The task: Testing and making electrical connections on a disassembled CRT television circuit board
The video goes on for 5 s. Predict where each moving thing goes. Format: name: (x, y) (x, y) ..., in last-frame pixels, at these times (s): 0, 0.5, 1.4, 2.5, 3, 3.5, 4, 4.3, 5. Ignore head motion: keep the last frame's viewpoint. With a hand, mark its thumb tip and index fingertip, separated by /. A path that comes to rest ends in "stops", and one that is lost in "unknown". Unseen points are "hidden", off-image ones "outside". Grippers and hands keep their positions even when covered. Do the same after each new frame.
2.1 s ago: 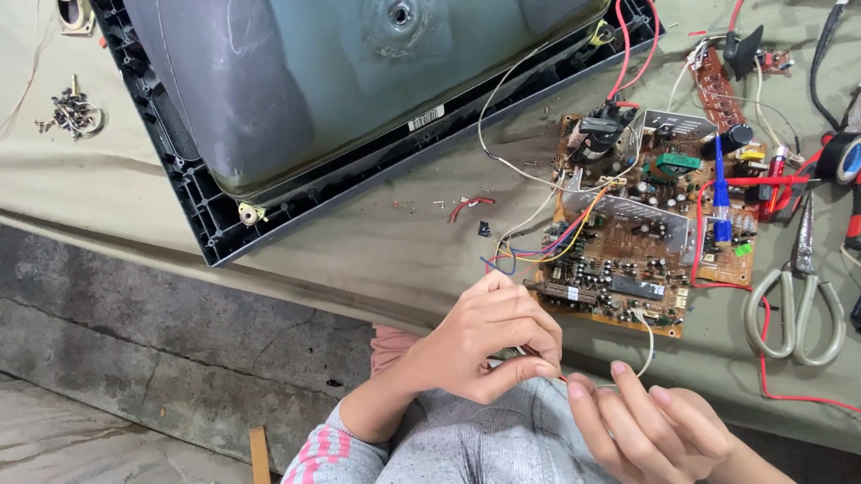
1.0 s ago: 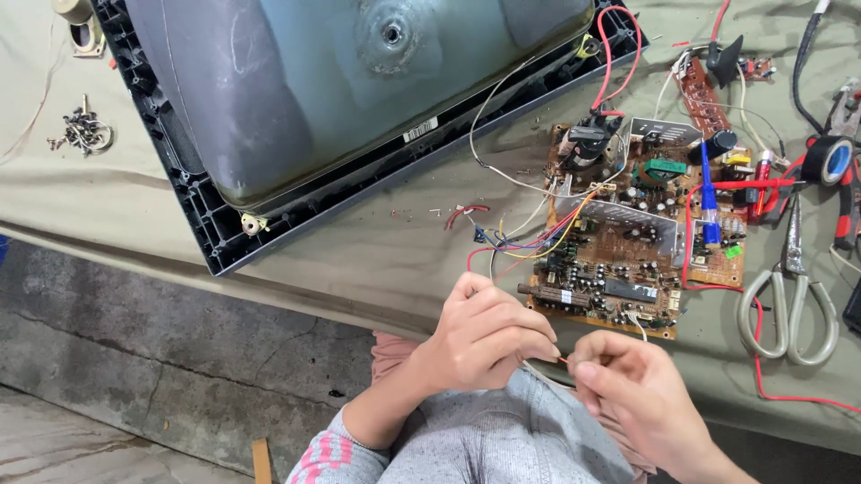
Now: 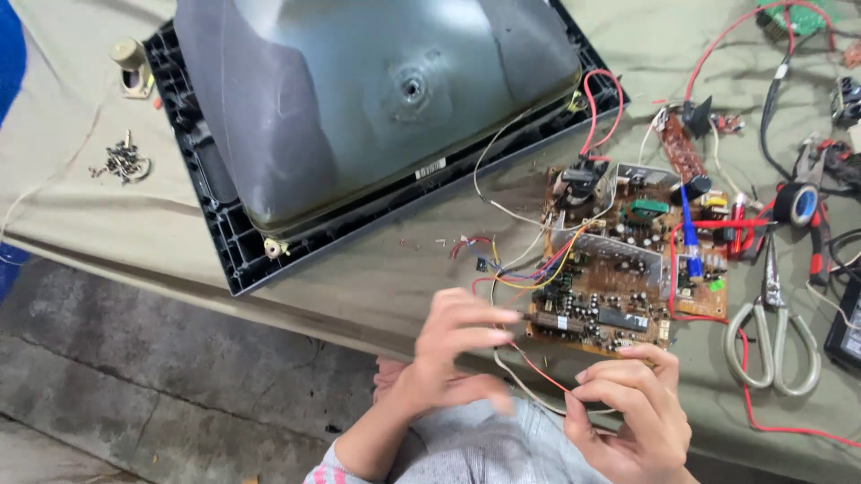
bundle of multicoloured wires: (525, 278) (516, 278) (515, 278) (517, 244) (526, 204) (612, 235) (625, 252) (599, 259) (592, 232)
left hand: (517, 410)/(507, 339) (503, 328)/(520, 311) (442, 291)/(435, 282) (432, 193)/(430, 184) (325, 221)/(334, 214) (601, 288)/(610, 230) (508, 276)/(540, 267) (489, 328)/(510, 325) (464, 247)/(481, 219)
right hand: (570, 394)/(579, 394) (581, 380)/(594, 373) (697, 347)/(713, 340) (547, 281)/(537, 249) (549, 257)/(542, 271) (622, 244)/(619, 225) (805, 202)/(770, 198) (829, 205)/(794, 205) (744, 233)/(748, 199)

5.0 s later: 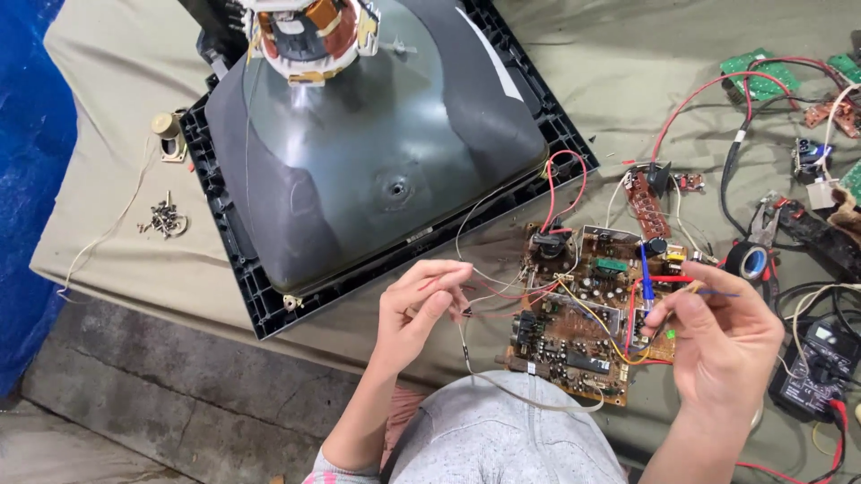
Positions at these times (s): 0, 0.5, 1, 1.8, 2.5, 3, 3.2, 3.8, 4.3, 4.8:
bundle of multicoloured wires: (558, 289) (553, 264) (567, 253) (562, 268) (543, 289) (471, 269) (467, 281) (459, 290) (466, 310) (507, 307)
left hand: (451, 294)/(467, 271) (437, 230)/(452, 210) (464, 205)/(481, 184) (552, 249)/(566, 224) (547, 249)/(556, 250) (375, 254)/(384, 257) (383, 265)/(390, 270) (372, 296)/(377, 286) (388, 301)/(406, 299) (477, 299)/(487, 283)
right hand: (685, 301)/(694, 270) (755, 272)/(762, 264) (802, 258)/(785, 261) (584, 265)/(589, 242) (564, 282)/(573, 273) (652, 297)/(652, 296) (622, 317)/(621, 311) (528, 290)/(526, 275) (542, 294)/(532, 282) (547, 302)/(542, 290)

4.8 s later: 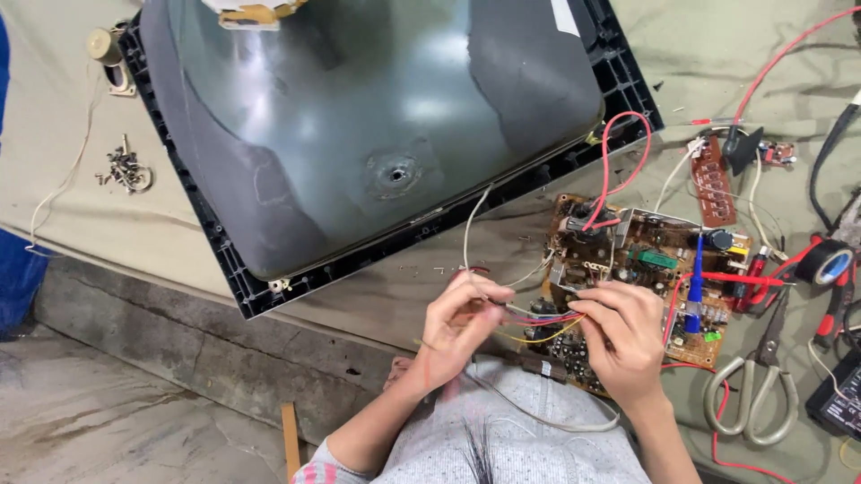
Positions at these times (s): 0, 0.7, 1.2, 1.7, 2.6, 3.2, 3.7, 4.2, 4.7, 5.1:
bundle of multicoloured wires: (531, 324) (544, 319) (542, 313) (543, 301) (543, 295) (541, 296) (540, 292) (544, 291) (551, 308) (535, 315)
thin grey wire: (467, 245) (622, 251) (570, 235) (508, 298) (559, 325) (564, 340) (566, 333) (570, 329) (567, 271) (565, 237)
left hand: (497, 316)/(510, 298) (553, 314)/(566, 309) (559, 335)/(564, 315) (548, 343)/(548, 338) (564, 349)/(578, 350) (559, 343)/(571, 350) (561, 341)/(575, 349) (563, 332)/(573, 335) (570, 334)/(572, 320) (561, 312)/(555, 304)
right hand: (578, 317)/(575, 306) (583, 334)/(579, 328) (585, 337)/(583, 339) (579, 345)/(580, 330) (588, 347)/(592, 341) (592, 341)/(591, 334) (601, 346)/(593, 331) (584, 340)/(586, 326) (605, 338)/(608, 355) (610, 319)/(608, 314)

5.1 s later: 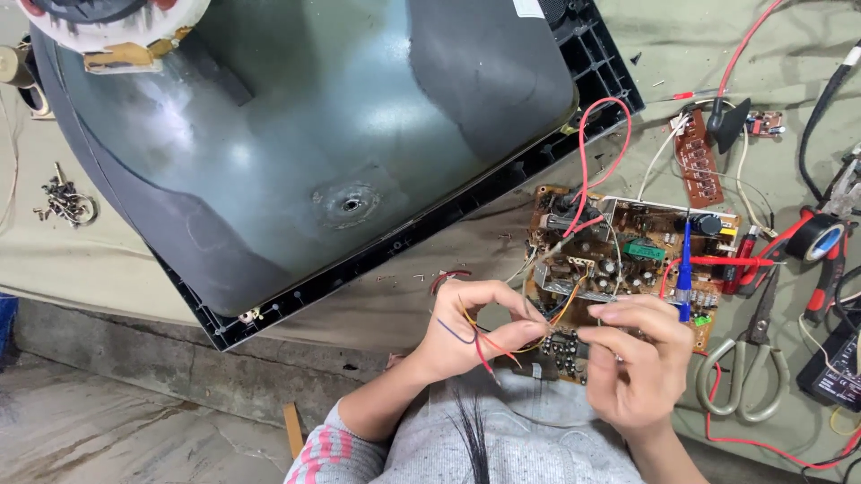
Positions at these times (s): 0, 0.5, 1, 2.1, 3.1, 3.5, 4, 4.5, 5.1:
bundle of multicoloured wires: (509, 339) (497, 336) (499, 333) (481, 317) (484, 280) (493, 304) (434, 307) (424, 267) (424, 267)
thin grey wire: (527, 276) (544, 304) (573, 277) (454, 225) (502, 260) (509, 274) (473, 273) hidden hidden
left hand: (536, 333)/(530, 326) (536, 335)/(540, 323) (538, 336)/(536, 332) (447, 272)/(452, 274) (453, 286)/(470, 255) (476, 312)/(488, 296) (406, 406)/(451, 316) (509, 272)/(533, 247) (509, 246)/(511, 226)
right hand: (592, 333)/(589, 330) (559, 352)/(559, 343) (555, 352)/(553, 346) (674, 336)/(658, 344) (631, 344)/(625, 345) (637, 353)/(628, 343) (498, 320)/(491, 290) (501, 331)/(496, 303) (542, 293)/(536, 274)

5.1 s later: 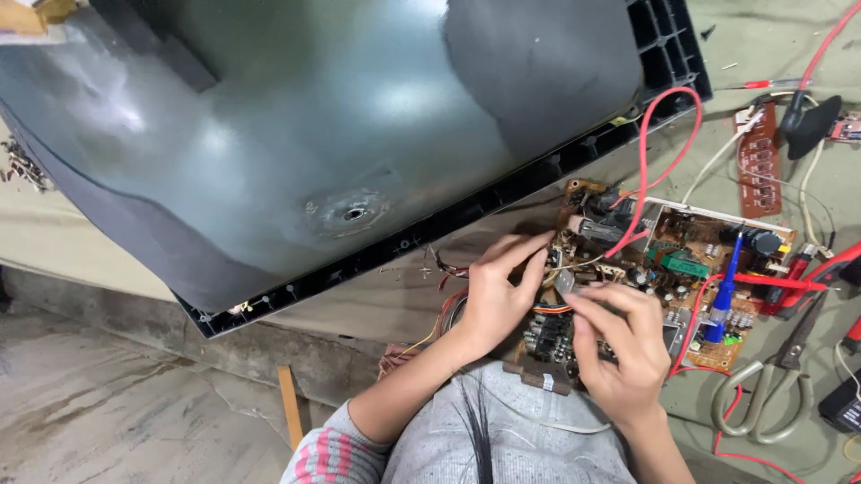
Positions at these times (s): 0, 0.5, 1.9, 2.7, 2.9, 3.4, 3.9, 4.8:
left hand: (543, 256)/(548, 234) (541, 260)/(548, 235) (538, 261)/(554, 231) (567, 245)/(566, 235) (567, 244)/(566, 237) (571, 240)/(565, 231) (564, 242)/(560, 231) (568, 227)/(569, 186)
right hand: (576, 317)/(573, 296) (574, 309)/(576, 275) (570, 306)/(572, 273) (576, 302)/(573, 270) stops

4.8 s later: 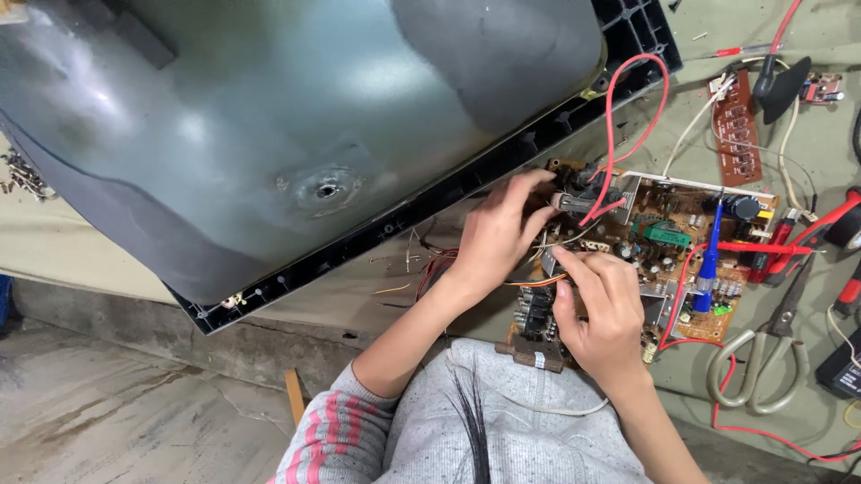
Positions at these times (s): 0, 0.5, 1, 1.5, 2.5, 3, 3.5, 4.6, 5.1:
left hand: (551, 211)/(549, 171) (546, 198)/(546, 175) (548, 206)/(541, 188) (544, 208)/(535, 192) (543, 217)/(534, 209) (541, 218)/(552, 200) (546, 207)/(550, 199) (552, 202)/(534, 192) (553, 211)/(563, 191)
right hand: (560, 280)/(556, 249) (560, 281)/(556, 250) (566, 279)/(563, 249) (587, 274)/(580, 248) (569, 224)/(601, 251) (576, 222)/(600, 248) (578, 222)/(602, 247) (573, 222)/(594, 239) (577, 219)/(599, 238)

